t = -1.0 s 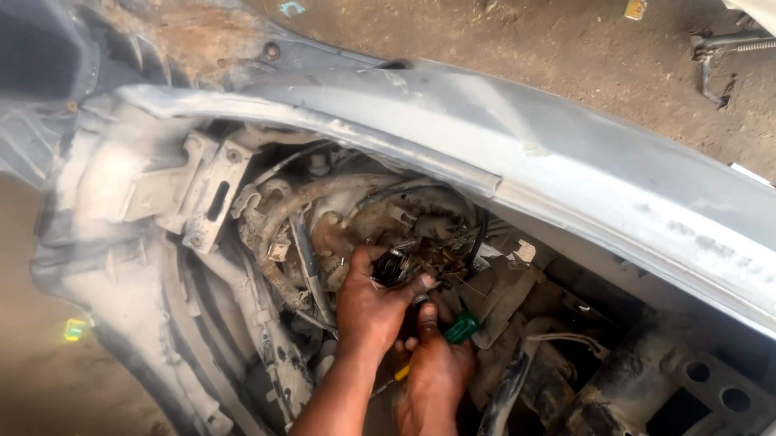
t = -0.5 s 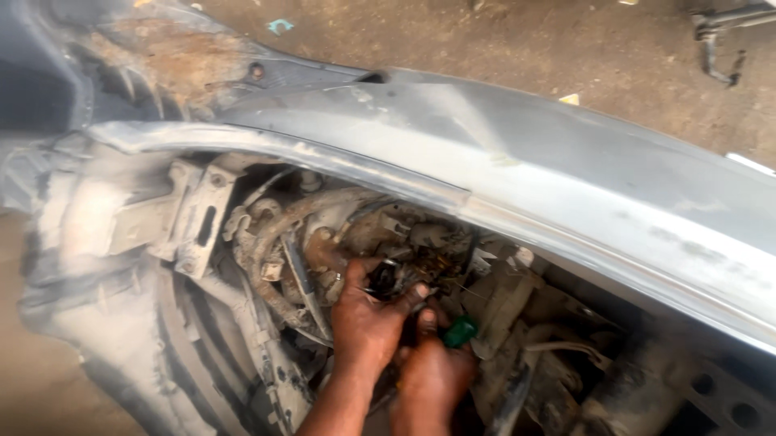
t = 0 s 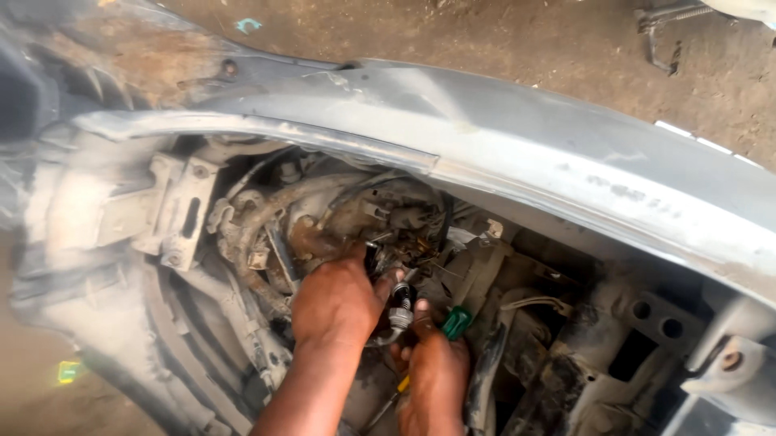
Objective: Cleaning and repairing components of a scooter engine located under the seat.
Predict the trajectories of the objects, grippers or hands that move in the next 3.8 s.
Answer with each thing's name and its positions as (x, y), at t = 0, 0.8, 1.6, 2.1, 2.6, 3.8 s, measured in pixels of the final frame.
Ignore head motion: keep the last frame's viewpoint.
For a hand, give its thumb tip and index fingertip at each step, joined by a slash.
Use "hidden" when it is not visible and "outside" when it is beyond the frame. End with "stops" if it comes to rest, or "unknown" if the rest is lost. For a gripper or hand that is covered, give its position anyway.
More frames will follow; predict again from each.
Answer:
green-handled screwdriver: (436, 346) (401, 334) (396, 338) hidden hidden (577, 421)
left hand: (404, 268)/(359, 245) (394, 296)/(365, 234) (369, 304)/(370, 243) (380, 306)/(372, 282) (366, 315)/(365, 284) (254, 380)/(282, 358)
right hand: (431, 301)/(414, 307) (396, 294)/(392, 291) (389, 304)/(385, 296) unknown

